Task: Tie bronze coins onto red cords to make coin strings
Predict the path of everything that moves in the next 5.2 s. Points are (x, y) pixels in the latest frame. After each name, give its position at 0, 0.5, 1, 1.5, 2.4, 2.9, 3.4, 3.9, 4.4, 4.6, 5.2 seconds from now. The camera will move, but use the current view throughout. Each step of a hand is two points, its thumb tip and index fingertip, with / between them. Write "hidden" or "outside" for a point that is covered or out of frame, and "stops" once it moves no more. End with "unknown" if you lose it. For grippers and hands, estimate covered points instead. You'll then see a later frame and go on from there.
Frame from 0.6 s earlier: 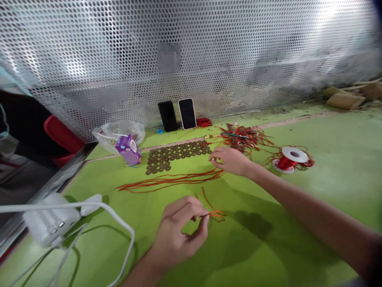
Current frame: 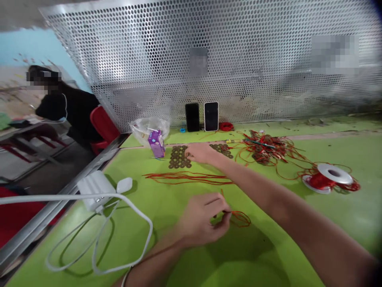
red cord with bronze coins: (228, 212) (230, 215) (229, 214) (229, 211) (215, 192) (216, 190) stops
finished coin cluster charm: hidden (231, 143) (231, 132) (258, 113) hidden hidden hidden hidden hidden hidden hidden
left hand: (226, 215)/(230, 221) (227, 217)/(234, 222) (223, 214)/(230, 220) (223, 211)/(230, 218) (214, 194)/(216, 198) (216, 193)/(216, 196) (217, 196)/(215, 199) (216, 194)/(215, 199) (220, 194)/(218, 195) (220, 190)/(214, 192) (224, 191)/(215, 194)
right hand: (190, 157)/(188, 158) (232, 147)/(228, 145) (235, 127)/(233, 128) (261, 100)/(260, 100) (283, 102)/(278, 99) (222, 191)/(222, 198) (225, 191)/(226, 193) (224, 196)/(221, 190) (223, 192)/(223, 196) (233, 183)/(226, 180) (225, 188)/(223, 188)

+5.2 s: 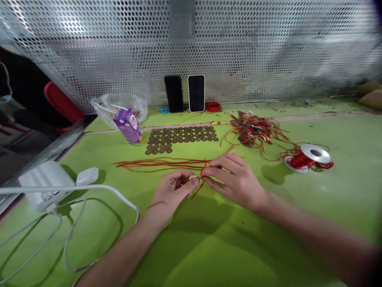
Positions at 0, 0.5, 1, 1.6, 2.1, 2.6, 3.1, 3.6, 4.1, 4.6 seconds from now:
red cord with bronze coins: (196, 179) (198, 182) (196, 182) (204, 182) (200, 178) (200, 178) (199, 178) (197, 178) (185, 169) (186, 169)
left hand: (203, 180)/(195, 183) (204, 184)/(198, 185) (202, 184)/(201, 185) (203, 186)/(207, 188) (200, 182)/(203, 183) (199, 183)/(202, 182) (203, 184)/(198, 182) (203, 185)/(197, 183) (191, 173)/(182, 172) (194, 173)/(185, 171)
right hand: (205, 176)/(204, 176) (206, 183)/(204, 185) (217, 177)/(213, 178) (205, 178)/(203, 180) (207, 175)/(204, 172) (204, 178)/(207, 184) (208, 174)/(203, 177) (199, 183)/(196, 181) (199, 192)/(193, 188) (198, 188)/(196, 185)

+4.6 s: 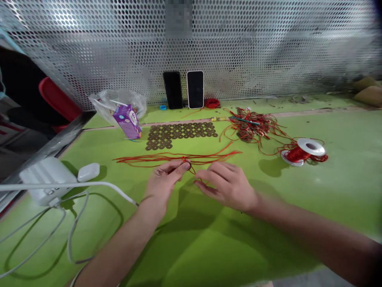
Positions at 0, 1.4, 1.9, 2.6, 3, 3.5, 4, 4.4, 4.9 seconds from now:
red cord with bronze coins: (186, 162) (188, 163) (188, 163) (183, 160) (193, 166) (192, 168) (192, 169) (193, 169) (195, 173)
left hand: (194, 166)/(185, 164) (196, 167)/(188, 165) (196, 167)/(188, 166) (188, 161)/(181, 162) (194, 170)/(194, 169) (193, 173)/(193, 172) (193, 173)/(193, 173) (192, 172)/(193, 173) (194, 176)/(196, 179)
right hand: (198, 180)/(196, 177) (194, 179)/(190, 166) (190, 184)/(186, 170) (226, 151)/(227, 156) (227, 170)/(223, 173) (214, 188)/(208, 174) (197, 184)/(202, 172) (197, 186)/(201, 171) (198, 176)/(197, 173)

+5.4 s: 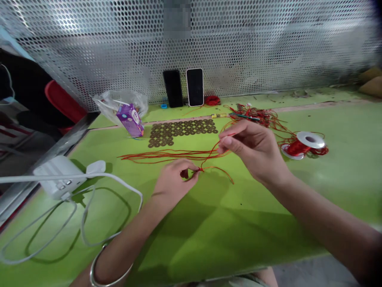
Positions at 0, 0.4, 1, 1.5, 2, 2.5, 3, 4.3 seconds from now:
red cord with bronze coins: (198, 170) (198, 176) (186, 158) (186, 159) (194, 165) (194, 170) (187, 159) (185, 157)
left hand: (196, 174)/(199, 174) (201, 179)/(203, 179) (193, 160)/(185, 160) (193, 161)/(187, 161) (201, 170)/(195, 171) (202, 168)/(195, 174) (189, 157)/(187, 158) (189, 155)/(188, 158)
right hand: (222, 141)/(225, 141) (211, 121)/(218, 125) (198, 164)/(207, 177) (202, 170)/(208, 177) (186, 154)/(189, 159) (187, 157)/(190, 161) (191, 160)/(197, 173) (192, 164)/(196, 173)

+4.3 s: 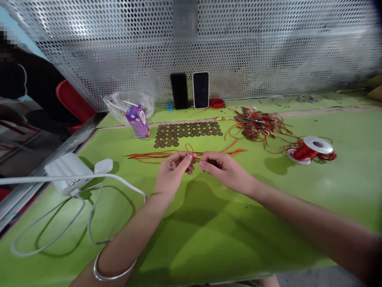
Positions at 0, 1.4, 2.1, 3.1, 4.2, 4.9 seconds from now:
red cord with bronze coins: (192, 157) (197, 160) (204, 164) (199, 168) (181, 150) (187, 155)
left hand: (196, 155)/(195, 159) (201, 158)/(198, 161) (195, 170)/(206, 166) (206, 171)/(202, 175) (183, 149)/(183, 150) (193, 152)/(190, 155)
right hand: (199, 165)/(203, 173) (198, 162)/(200, 162) (201, 156)/(208, 175) (203, 167)/(212, 176) (202, 188)/(201, 198) (206, 187)/(197, 191)

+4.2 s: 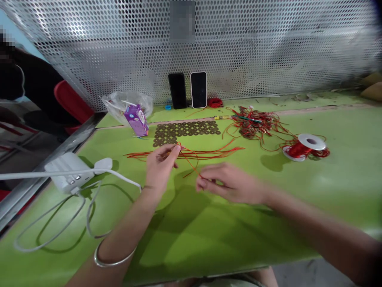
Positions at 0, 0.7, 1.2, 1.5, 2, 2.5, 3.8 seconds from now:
red cord with bronze coins: (178, 148) (185, 153) (178, 154) (191, 158) (196, 164) (201, 165) (200, 165)
left hand: (181, 147)/(181, 148) (190, 150)/(188, 153) (186, 151)/(184, 155) (192, 157)/(192, 159) (195, 163)/(196, 165) (197, 166)/(198, 170) (198, 169)/(200, 170)
right hand: (199, 184)/(198, 194) (203, 184)/(195, 188) (204, 190)/(203, 192) (198, 171)/(198, 168) (201, 166)/(202, 154) (201, 166)/(198, 166) (236, 131)/(236, 134)

